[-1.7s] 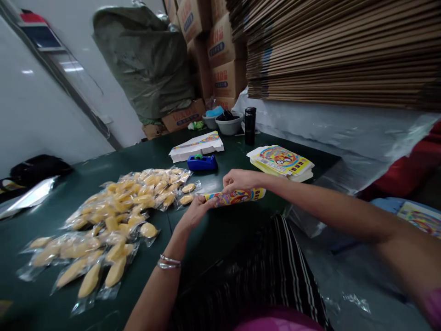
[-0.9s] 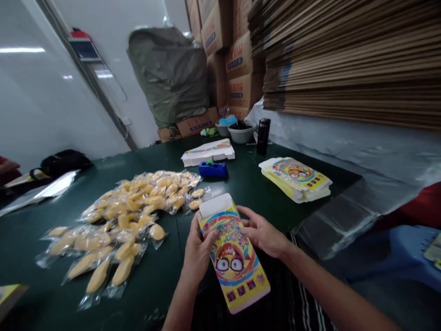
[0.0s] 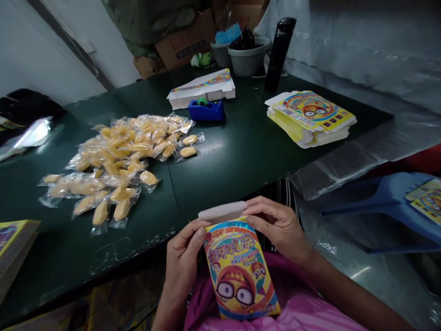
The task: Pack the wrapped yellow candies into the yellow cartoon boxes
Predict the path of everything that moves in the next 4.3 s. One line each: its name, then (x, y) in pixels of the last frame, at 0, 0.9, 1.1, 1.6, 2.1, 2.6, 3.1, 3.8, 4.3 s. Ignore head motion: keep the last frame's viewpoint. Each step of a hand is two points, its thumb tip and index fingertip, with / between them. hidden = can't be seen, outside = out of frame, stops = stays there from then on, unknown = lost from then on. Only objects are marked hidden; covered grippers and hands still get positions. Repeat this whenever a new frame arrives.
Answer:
yellow cartoon box: (238, 267) (246, 260) (246, 258) (240, 262) (216, 205) (216, 182) (218, 180) (212, 187) (195, 160)
piece of clear tape: hidden hidden hidden hidden hidden hidden hidden (220, 108) (237, 141)
left hand: (204, 230)/(208, 227) (228, 212)/(222, 218) (226, 215)/(226, 216) (213, 225)/(214, 229) (191, 180)/(196, 183) (199, 167)/(203, 172) (199, 167)/(204, 173) (186, 153)/(188, 158) (192, 170)/(184, 161)
right hand: (246, 218)/(245, 218) (250, 210)/(250, 210) (253, 212)/(255, 217) (246, 221)/(244, 220) (240, 157)/(233, 156) (208, 90)/(211, 97) unknown

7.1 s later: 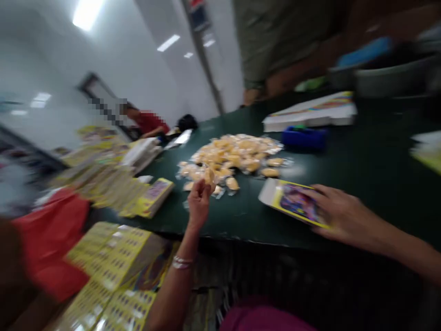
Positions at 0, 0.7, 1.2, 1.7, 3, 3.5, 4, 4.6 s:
yellow cartoon box: (300, 203) (311, 208) (315, 205) (314, 206) hidden hidden (340, 207) (327, 211)
bunch of wrapped yellow candies: (208, 178) (264, 199) (278, 199) hidden hidden hidden hidden hidden
pair of wrapped yellow candies: (273, 167) (273, 167) (273, 167) (273, 167) hidden hidden (292, 194) hidden
left hand: (216, 187)/(214, 181) (269, 197)/(268, 196) (281, 191)/(278, 191) (290, 202)/(292, 202) unknown
right hand: (322, 229)/(307, 197) (330, 231)/(314, 194) stops

